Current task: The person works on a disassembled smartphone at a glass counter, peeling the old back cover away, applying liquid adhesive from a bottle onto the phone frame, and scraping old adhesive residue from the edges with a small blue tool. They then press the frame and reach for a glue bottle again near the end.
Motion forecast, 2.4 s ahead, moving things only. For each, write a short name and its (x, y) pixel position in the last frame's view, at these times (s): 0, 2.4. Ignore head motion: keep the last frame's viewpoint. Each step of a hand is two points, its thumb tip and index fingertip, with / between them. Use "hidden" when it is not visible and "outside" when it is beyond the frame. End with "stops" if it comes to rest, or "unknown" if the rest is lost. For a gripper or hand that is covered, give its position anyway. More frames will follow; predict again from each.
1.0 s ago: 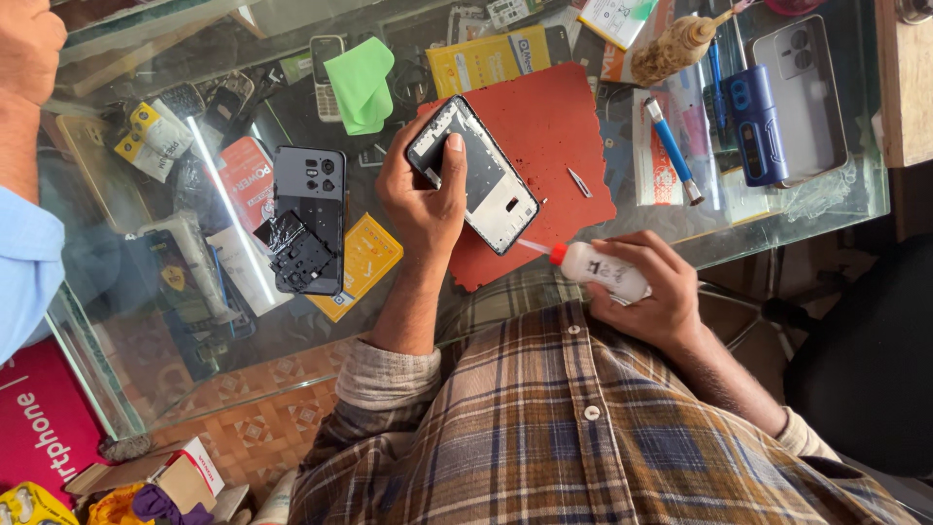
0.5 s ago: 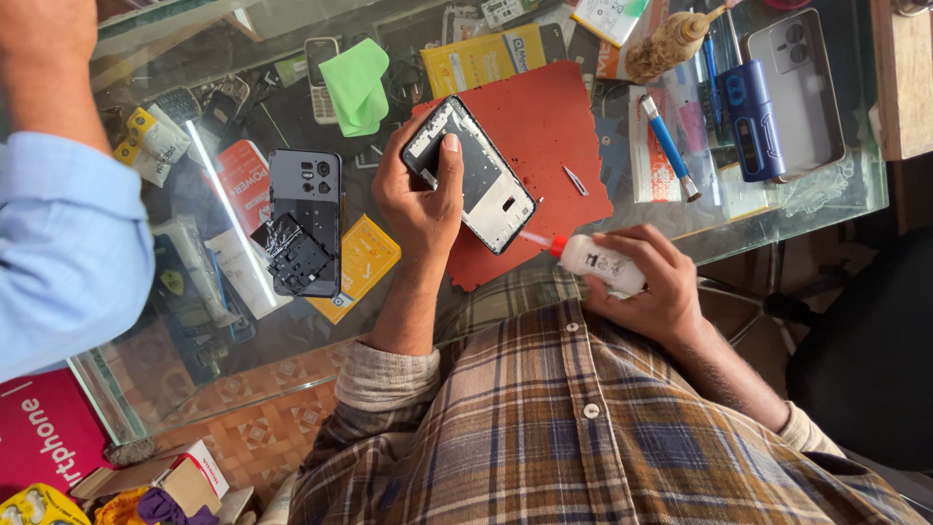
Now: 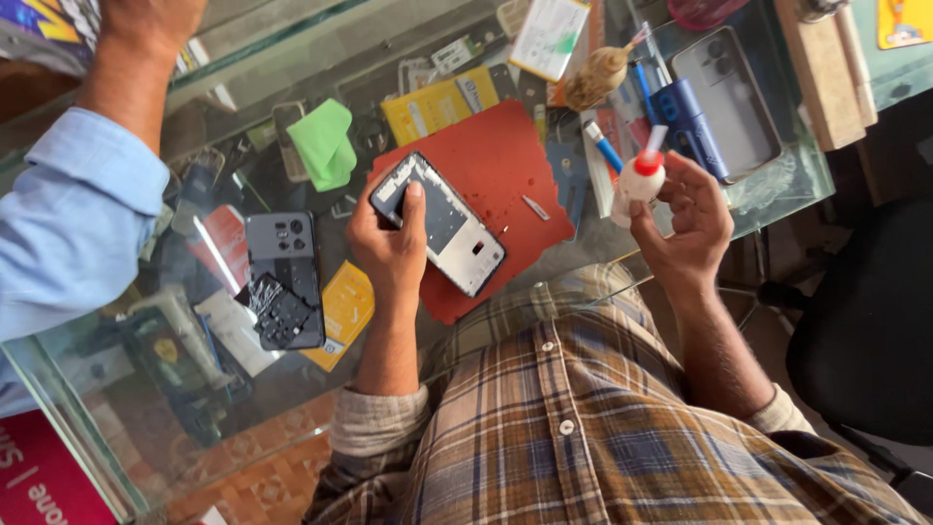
white squeeze bottle with red cap: (639, 187) (623, 119)
left hand: (412, 185)/(400, 169) (433, 191)/(421, 176)
right hand: (634, 200)/(669, 156) outside

